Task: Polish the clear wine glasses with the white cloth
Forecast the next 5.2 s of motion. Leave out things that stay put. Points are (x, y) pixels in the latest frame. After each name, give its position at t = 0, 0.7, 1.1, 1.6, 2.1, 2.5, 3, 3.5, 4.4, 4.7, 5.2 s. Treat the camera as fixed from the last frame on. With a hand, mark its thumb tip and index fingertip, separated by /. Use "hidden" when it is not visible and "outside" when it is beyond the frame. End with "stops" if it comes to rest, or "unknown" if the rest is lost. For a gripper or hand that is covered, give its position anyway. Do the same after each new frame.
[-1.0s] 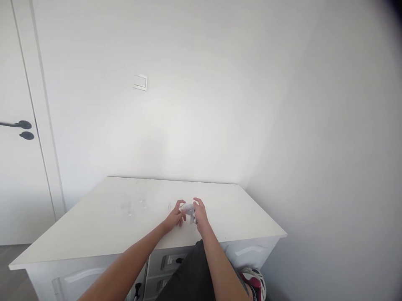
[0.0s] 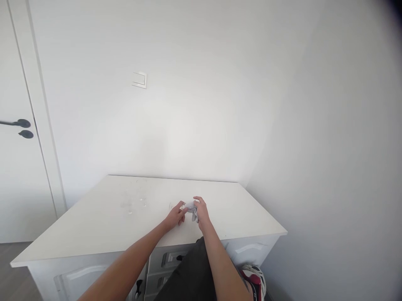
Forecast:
white cloth: (192, 209) (189, 208) (188, 208) (190, 206) (189, 205) (189, 205) (187, 206) (187, 206) (188, 205) (199, 200) (199, 202)
clear wine glass: (185, 207) (185, 207) (184, 208) (185, 206) (184, 206) (184, 206) (183, 207) (183, 206) (183, 207) (191, 202) (188, 205)
left hand: (188, 208)/(187, 208) (186, 207)/(188, 204) (184, 204)/(184, 210) (186, 207)/(184, 208) (183, 203)/(182, 210) (181, 202)/(182, 211) (180, 202)/(182, 212) (180, 202)/(182, 212) (182, 202)/(184, 210) (186, 205)/(187, 198) (184, 205)/(181, 209)
right hand: (195, 201)/(193, 199) (191, 205)/(192, 197) (191, 202)/(191, 197) (193, 201)/(193, 196) (188, 206)/(190, 196) (187, 207)/(189, 197) (185, 212)/(185, 197) (185, 213)/(184, 200) (187, 211)/(185, 200) (197, 201)/(199, 194) (193, 202)/(197, 195)

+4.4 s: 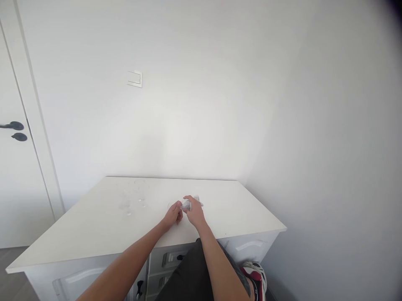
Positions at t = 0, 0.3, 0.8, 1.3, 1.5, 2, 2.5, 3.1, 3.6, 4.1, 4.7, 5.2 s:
white cloth: (188, 205) (198, 200) (198, 201) (191, 202) (189, 204) (192, 201) (192, 201) (192, 202) (193, 202) (194, 200) (194, 199) (191, 207)
clear wine glass: (183, 207) (190, 201) (188, 204) (184, 203) (182, 204) (184, 203) (184, 204) (184, 206) (185, 206) (187, 206) (185, 199) (182, 197)
left hand: (181, 202)/(184, 210) (185, 204)/(186, 198) (183, 204)/(180, 209) (179, 201)/(177, 208) (176, 199)/(174, 207) (178, 201)/(175, 208) (178, 201)/(174, 208) (178, 202)/(176, 207) (181, 203)/(179, 210) (188, 213)/(182, 220) (183, 204)/(181, 213) (181, 202)/(180, 211)
right hand: (186, 210)/(184, 199) (197, 200)/(198, 193) (193, 202)/(196, 194) (189, 207)/(191, 198) (187, 210)/(187, 197) (189, 206)/(190, 196) (188, 206)/(189, 198) unknown

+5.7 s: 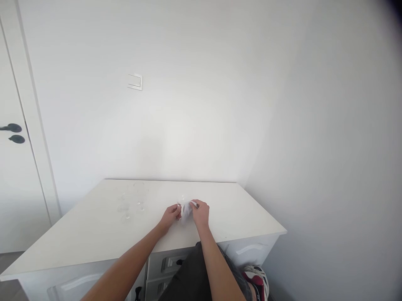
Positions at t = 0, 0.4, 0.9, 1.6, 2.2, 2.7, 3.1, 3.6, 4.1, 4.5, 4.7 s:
white cloth: (188, 210) (187, 210) (192, 206) (192, 206) (192, 210) (191, 211) (190, 209) (188, 207) (190, 213) (180, 207) (188, 199)
clear wine glass: (182, 201) (183, 202) (184, 201) (185, 205) (186, 210) (185, 212) (186, 213) (185, 212) (185, 212) (179, 208) (181, 209)
left hand: (182, 206)/(180, 215) (183, 207)/(182, 214) (182, 206)/(180, 215) (184, 208)/(182, 217) (186, 213)/(183, 225) (185, 216)/(181, 227) (185, 217)/(181, 226) (185, 220)/(179, 226) (184, 214)/(178, 224) (182, 209)/(181, 216) (181, 210)/(181, 214)
right hand: (191, 203)/(189, 202) (194, 199)/(193, 199) (197, 205)/(197, 203) (197, 199)/(198, 203) (198, 198)/(191, 200) (195, 198)/(189, 201) (189, 206)/(185, 208) (187, 206)/(186, 211) (196, 198)/(190, 202) (182, 202)/(185, 190) (177, 207)/(172, 196)

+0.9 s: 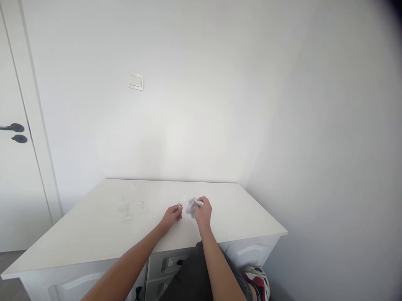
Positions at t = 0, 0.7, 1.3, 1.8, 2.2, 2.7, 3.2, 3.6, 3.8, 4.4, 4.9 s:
white cloth: (192, 207) (192, 206) (192, 210) (191, 212) (191, 209) (188, 207) (191, 213) (181, 207) (189, 199) (191, 208) (179, 206)
clear wine glass: (184, 201) (186, 205) (187, 210) (186, 212) (186, 213) (186, 212) (186, 212) (179, 208) (182, 209) (187, 210) (178, 208)
left hand: (183, 206)/(180, 215) (184, 208)/(182, 217) (186, 213)/(183, 225) (185, 216)/(181, 227) (186, 218)/(181, 226) (186, 220)/(180, 226) (185, 214)/(179, 224) (182, 209)/(181, 216) (182, 210)/(182, 214) (186, 213)/(180, 223) unknown
right hand: (197, 206)/(198, 203) (198, 199)/(199, 203) (199, 198)/(191, 200) (196, 198)/(189, 201) (190, 206)/(186, 208) (187, 206)/(186, 211) (196, 198)/(191, 202) (183, 202)/(186, 190) (177, 207)/(173, 196) (195, 198)/(192, 203) (182, 199)/(181, 199)

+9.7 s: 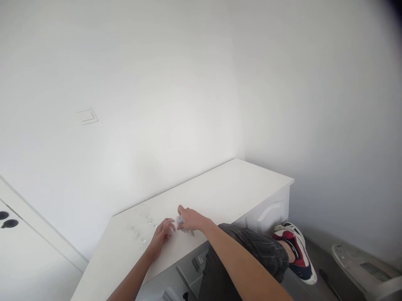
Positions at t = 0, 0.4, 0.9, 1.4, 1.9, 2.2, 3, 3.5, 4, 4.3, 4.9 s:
white cloth: (181, 222) (178, 225) (179, 233) (175, 231) (174, 230) (187, 200) (181, 209) (184, 208) stops
left hand: (170, 222)/(175, 224) (168, 220)/(173, 227) (166, 220)/(172, 226) (166, 220)/(171, 226) (164, 220)/(171, 225) (163, 220)/(168, 220) (164, 220)/(167, 216) (169, 221)/(171, 219) (165, 220)/(174, 227) stops
right hand: (178, 232)/(180, 219) (183, 229)/(178, 224) (173, 230)/(176, 228) (175, 232)/(177, 228) (176, 225)/(177, 221) (192, 195)/(192, 200) (180, 210)/(180, 211) (184, 208)/(184, 211) (181, 207)/(181, 211) (185, 205)/(184, 210) (184, 205)/(184, 210)

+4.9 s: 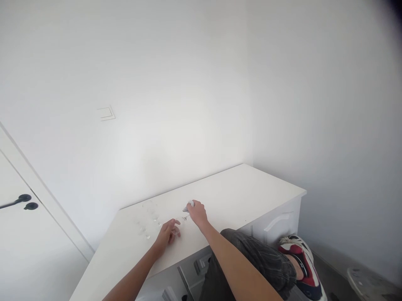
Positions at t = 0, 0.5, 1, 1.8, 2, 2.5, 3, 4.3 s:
white cloth: (189, 206) (190, 204) (183, 203) (186, 206) (187, 206) (181, 214) (187, 209) (180, 222)
left hand: (175, 221)/(180, 224) (179, 224)/(182, 224) (177, 223)/(181, 229) (178, 221)/(181, 229) (177, 221)/(181, 228) (175, 220)/(179, 224) (173, 218)/(180, 224) (178, 223)/(179, 234)
right hand: (190, 205)/(190, 209) (192, 198)/(191, 204) (184, 205)/(180, 205) (193, 212)/(186, 207) (192, 208)/(188, 207) (183, 205)/(180, 212) (193, 196)/(186, 202) (179, 219)/(182, 224)

